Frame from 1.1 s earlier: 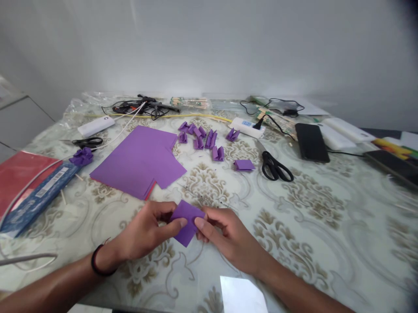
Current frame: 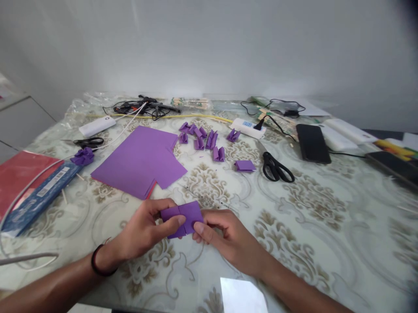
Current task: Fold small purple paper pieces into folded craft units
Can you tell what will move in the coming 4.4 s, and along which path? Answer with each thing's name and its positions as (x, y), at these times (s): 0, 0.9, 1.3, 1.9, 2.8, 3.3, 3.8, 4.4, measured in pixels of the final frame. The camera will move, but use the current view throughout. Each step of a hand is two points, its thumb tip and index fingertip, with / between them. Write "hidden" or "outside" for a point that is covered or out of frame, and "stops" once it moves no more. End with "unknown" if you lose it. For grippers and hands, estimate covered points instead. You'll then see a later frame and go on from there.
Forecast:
small purple paper piece: (182, 219) (189, 241) (183, 233) (185, 228) (191, 223) (193, 220) (197, 216) (198, 214)
left hand: (185, 216)/(172, 229) (191, 236)/(174, 247) (190, 229)/(180, 240) (192, 230)/(185, 241) (186, 213)/(174, 229) (187, 212)/(182, 230) (186, 211)/(177, 232) (184, 209)/(169, 232)
right hand: (192, 221)/(196, 244) (194, 223)/(221, 246) (193, 231)/(218, 255) (191, 224)/(210, 249) (191, 222)/(198, 253) (193, 218)/(202, 248) (195, 215)/(202, 245) (197, 212)/(201, 243)

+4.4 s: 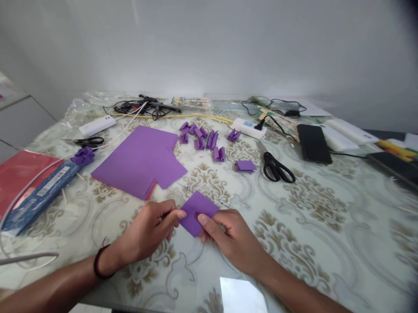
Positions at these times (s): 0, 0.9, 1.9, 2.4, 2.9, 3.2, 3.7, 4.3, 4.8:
small purple paper piece: (198, 214) (192, 213) (191, 212) (183, 217) (184, 213) (184, 210) (190, 207) (191, 208) (192, 210)
left hand: (185, 209)/(170, 232) (184, 208)/(178, 226) (186, 208)/(184, 201) (177, 204)/(180, 208) (177, 205)/(185, 202) (186, 211)/(187, 196) (190, 234)/(192, 208) (186, 217)/(186, 224) (187, 216)/(178, 224)
right hand: (197, 213)/(202, 243) (195, 218)/(194, 193) (206, 220)/(191, 223) (194, 230)/(187, 229) (191, 228)/(189, 223) (190, 230)/(188, 222) (198, 222)/(193, 219) (199, 217)/(199, 221) (200, 215)/(206, 225)

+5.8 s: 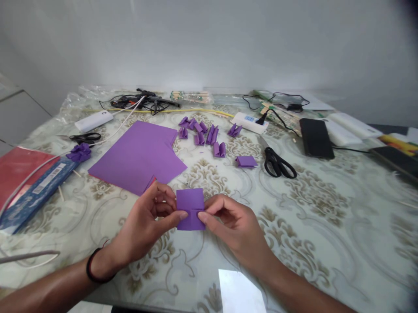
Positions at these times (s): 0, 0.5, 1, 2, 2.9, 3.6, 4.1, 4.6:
small purple paper piece: (191, 210) (187, 216) (187, 217) (188, 226) (187, 225) (188, 225) (187, 225) (186, 222)
left hand: (187, 212)/(174, 202) (192, 223)/(191, 223) (192, 219)/(191, 232) (194, 226)/(193, 238) (192, 226)/(192, 239) (190, 224)/(181, 231) (191, 223)/(182, 232) (191, 217)/(178, 228)
right hand: (199, 213)/(210, 222) (197, 212)/(200, 213) (193, 213)/(204, 229) (192, 216)/(199, 235) (194, 217)/(206, 236) (189, 225)/(204, 238) (190, 225)/(204, 238) (186, 227)/(186, 236)

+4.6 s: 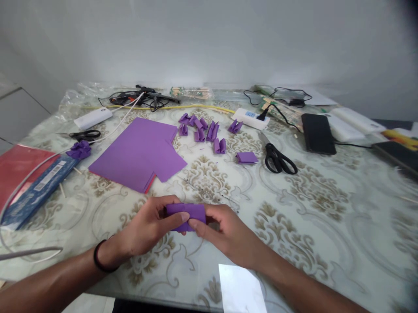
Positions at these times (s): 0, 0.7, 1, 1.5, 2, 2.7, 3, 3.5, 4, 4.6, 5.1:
small purple paper piece: (186, 217) (187, 217) (187, 221) (191, 223) (196, 229) (195, 222) (195, 222) (198, 225) (197, 232) (188, 225) (190, 231)
left hand: (191, 213)/(178, 223) (188, 207)/(180, 225) (189, 211)/(187, 223) (189, 214)/(187, 226) (195, 220)/(193, 229) (191, 214)/(186, 227) (190, 213)/(185, 227) (190, 216)/(188, 231) (192, 223)/(187, 238) (191, 219)/(184, 229) (194, 232)/(182, 241)
right hand: (186, 223)/(187, 231) (188, 227)/(196, 239) (188, 233)/(196, 246) (190, 241)/(206, 249) (187, 245)/(214, 249) (187, 233)/(210, 250) (189, 231)/(217, 248) (193, 227)/(218, 248) (190, 232)/(216, 249) (194, 220)/(216, 231) (193, 226)/(209, 237)

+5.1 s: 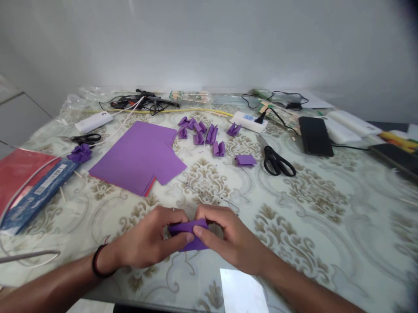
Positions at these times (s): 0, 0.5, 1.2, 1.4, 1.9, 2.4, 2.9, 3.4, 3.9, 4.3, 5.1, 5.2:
small purple paper piece: (190, 234) (194, 246) (194, 248) (192, 239) (193, 243) (189, 234) (187, 230) (188, 228) (189, 229) (191, 230) (188, 232) (188, 232)
left hand: (194, 235)/(182, 244) (194, 248)/(183, 252) (193, 248)/(182, 253) (193, 235)/(184, 244) (193, 240)/(190, 244) (189, 232)/(183, 239) (186, 228)/(180, 236) (187, 225)/(178, 235) (189, 224)/(181, 234) (190, 226)/(187, 234) (190, 221)/(189, 234) (191, 222)/(189, 233)
right hand: (193, 229)/(209, 240) (192, 237)/(212, 249) (193, 233)/(214, 250) (195, 225)/(215, 245) (196, 230)/(204, 240) (193, 220)/(198, 229) (192, 215)/(198, 225) (193, 216)/(199, 226) (196, 218)/(203, 230) (194, 225)/(211, 238) (191, 234)/(207, 246) (191, 233)/(207, 246)

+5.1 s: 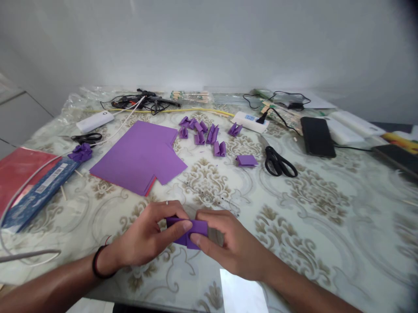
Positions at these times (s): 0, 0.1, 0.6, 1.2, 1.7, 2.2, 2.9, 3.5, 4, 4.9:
small purple paper piece: (188, 232) (188, 232) (188, 231) (188, 230) (189, 230) (190, 229) (189, 232) (187, 216) (186, 214) (185, 221)
left hand: (191, 222)/(189, 234) (191, 222)/(190, 234) (191, 223)/(189, 234) (189, 220)/(187, 232) (190, 223)/(188, 234) (191, 224)/(191, 234) (191, 227)/(185, 237) (186, 208)/(187, 217) (184, 205)/(183, 216) (189, 220)/(184, 221)
right hand: (191, 234)/(207, 247) (192, 234)/(207, 246) (191, 238)/(205, 250) (188, 243)/(195, 249) (184, 246)/(209, 255) (184, 244)/(211, 257) (194, 222)/(214, 243) (193, 234)/(188, 228) (189, 234)/(189, 224) (190, 227)/(192, 228)

